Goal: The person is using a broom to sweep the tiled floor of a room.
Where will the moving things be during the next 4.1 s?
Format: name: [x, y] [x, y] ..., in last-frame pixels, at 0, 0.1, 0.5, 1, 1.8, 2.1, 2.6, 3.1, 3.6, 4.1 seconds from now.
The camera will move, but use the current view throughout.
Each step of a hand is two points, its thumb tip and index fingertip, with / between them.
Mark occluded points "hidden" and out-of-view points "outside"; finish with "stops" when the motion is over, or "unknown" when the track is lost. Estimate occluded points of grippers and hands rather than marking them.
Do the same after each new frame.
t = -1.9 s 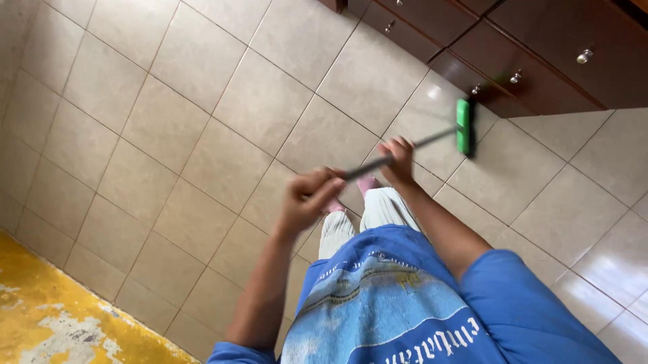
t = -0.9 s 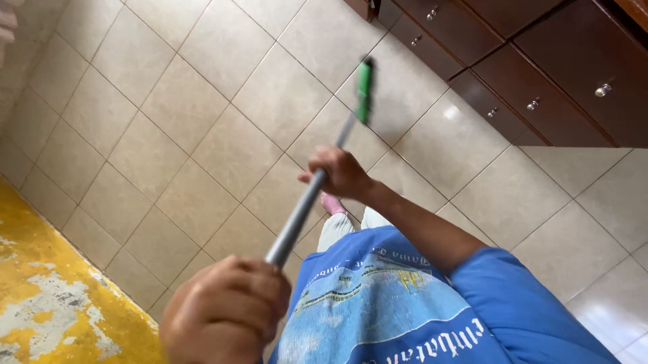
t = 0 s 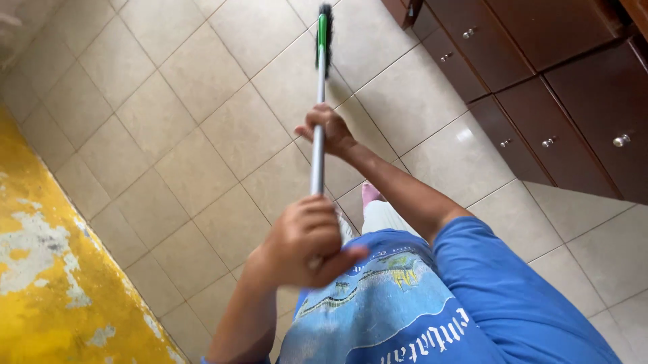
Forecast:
green broom with gray handle: [321, 97] [313, 132] [301, 215] [259, 107] [209, 143] [175, 114] [158, 137] outside [149, 21] outside
left hand: [367, 254]/[325, 258] [334, 344]/[284, 322] [311, 236]/[298, 245] [254, 206]/[241, 225] [163, 222]/[156, 233] [109, 223]/[99, 235] [95, 101]/[99, 123] outside/[88, 3] outside outside
right hand: [298, 127]/[315, 124] [284, 175]/[305, 167] [301, 241]/[298, 238] [261, 146]/[269, 143] [233, 175]/[239, 170] [206, 154]/[212, 150] [206, 183]/[204, 182] [186, 35]/[190, 30] [187, 80]/[188, 81] outside

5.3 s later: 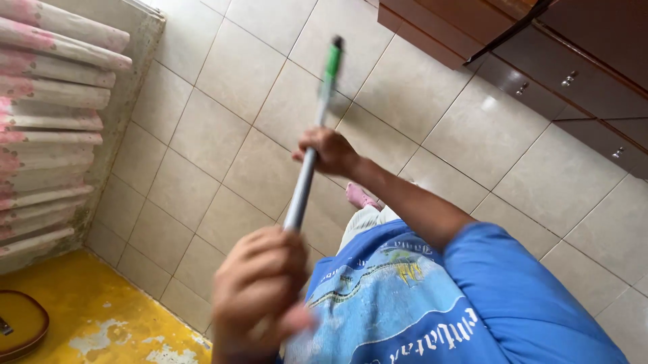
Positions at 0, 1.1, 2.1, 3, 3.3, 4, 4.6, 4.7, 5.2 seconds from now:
green broom with gray handle: [320, 121] [320, 85] outside outside [355, 66] [284, 56] [235, 16] [216, 16] [215, 178]
left hand: [317, 320]/[289, 299] [248, 252]/[225, 255] outside outside/[207, 51] [316, 10]/[274, 49] [255, 66]/[241, 104] [200, 41]/[229, 74] [189, 53]/[215, 79] [126, 92]/[155, 112]
right hand: [295, 155]/[310, 152] [294, 132]/[310, 131] [294, 31]/[308, 29] [329, 83]/[345, 81] [356, 104]/[372, 102] [296, 155]/[298, 141] [267, 91]/[261, 89] [251, 84]/[247, 80] [261, 191]/[254, 194]

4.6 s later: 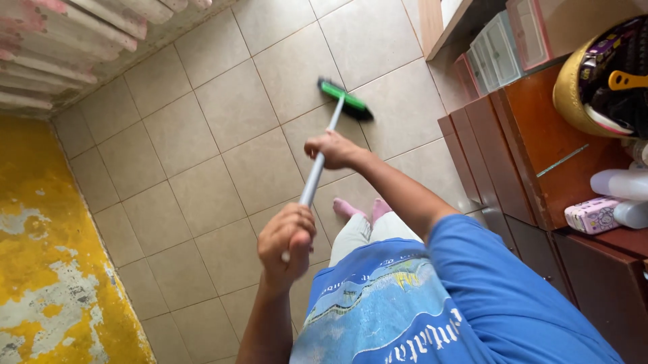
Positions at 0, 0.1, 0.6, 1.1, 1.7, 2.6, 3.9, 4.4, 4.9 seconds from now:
green broom with gray handle: [332, 125] [316, 109] [233, 249] [263, 43] [213, 97] outside outside outside outside
left hand: [305, 234]/[306, 239] [286, 208]/[291, 217] [220, 222]/[229, 228] [226, 95]/[227, 104] outside outside outside outside outside
right hand: [314, 159]/[311, 155] [305, 142]/[304, 138] [259, 246]/[251, 245] [274, 90]/[274, 88] [240, 142]/[240, 140] [274, 9]/outside [309, 45]/[319, 52] outside outside

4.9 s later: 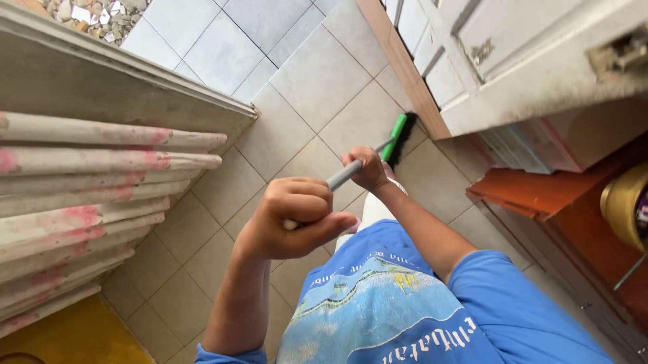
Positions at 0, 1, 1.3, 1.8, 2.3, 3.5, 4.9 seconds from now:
green broom with gray handle: [354, 168] [333, 41] [307, 31] [292, 80] [285, 97] [336, 276] [336, 254]
left hand: [352, 223]/[298, 228] [391, 92]/[333, 107] [386, 91]/[362, 102] [383, 126]/[349, 140] [330, 131]/[295, 162] outside outside
right hand: [341, 153]/[353, 161] [326, 104]/[337, 98] [310, 80]/[315, 76] [301, 124]/[307, 121] [301, 148]/[312, 141] [372, 272]/[369, 269] [368, 243]/[364, 230]

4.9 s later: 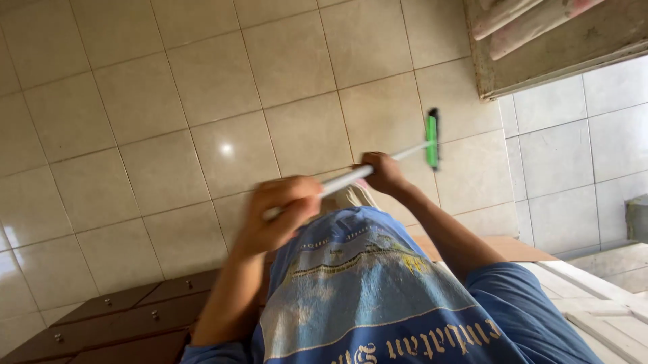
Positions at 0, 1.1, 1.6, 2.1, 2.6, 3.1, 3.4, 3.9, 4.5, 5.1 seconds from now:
green broom with gray handle: [398, 156] [342, 161] [321, 149] [349, 158] [327, 141] [379, 159] [315, 145] [403, 162] [295, 161] [437, 156]
left hand: [309, 201]/[313, 204] [315, 242]/[288, 249] [352, 225]/[321, 213] [303, 221]/[285, 226] [374, 232]/[347, 211] [360, 213]/[333, 217] [416, 234]/[381, 217] [387, 176]/[373, 182] [396, 225]/[362, 218] [382, 200]/[383, 206]
right hand: [353, 169]/[366, 171] [327, 154]/[342, 158] [305, 154]/[320, 153] [333, 156]/[345, 162] [311, 150]/[316, 151] [355, 158]/[366, 162] [284, 156]/[293, 154] [386, 161]/[395, 162] [274, 173]/[285, 167] [391, 170]/[401, 172]

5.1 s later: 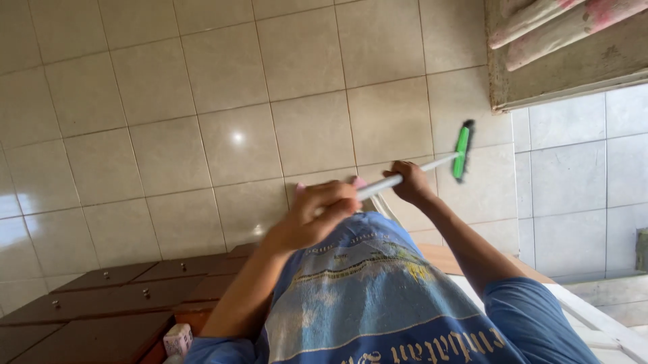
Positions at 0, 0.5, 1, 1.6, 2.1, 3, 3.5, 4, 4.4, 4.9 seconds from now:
green broom with gray handle: [425, 167] [259, 196] [392, 185] [232, 225] [365, 196] [447, 178] [311, 199] [475, 189] [404, 167] [394, 140]
left hand: [352, 208]/[354, 214] [322, 279]/[292, 267] [305, 230]/[312, 234] [253, 340]/[234, 324] [255, 243]/[262, 250] [388, 218]/[387, 220] [390, 335]/[359, 317] [425, 223]/[423, 228] outside/[325, 351] [386, 189]/[377, 182]
right hand: [384, 174]/[394, 178] [250, 196]/[258, 188] [362, 183]/[373, 186] [234, 216]/[248, 212] [342, 187]/[348, 188] [400, 172]/[409, 177] [281, 197]/[284, 190] [425, 186]/[434, 190] [326, 182]/[336, 180] [365, 141]/[377, 146]

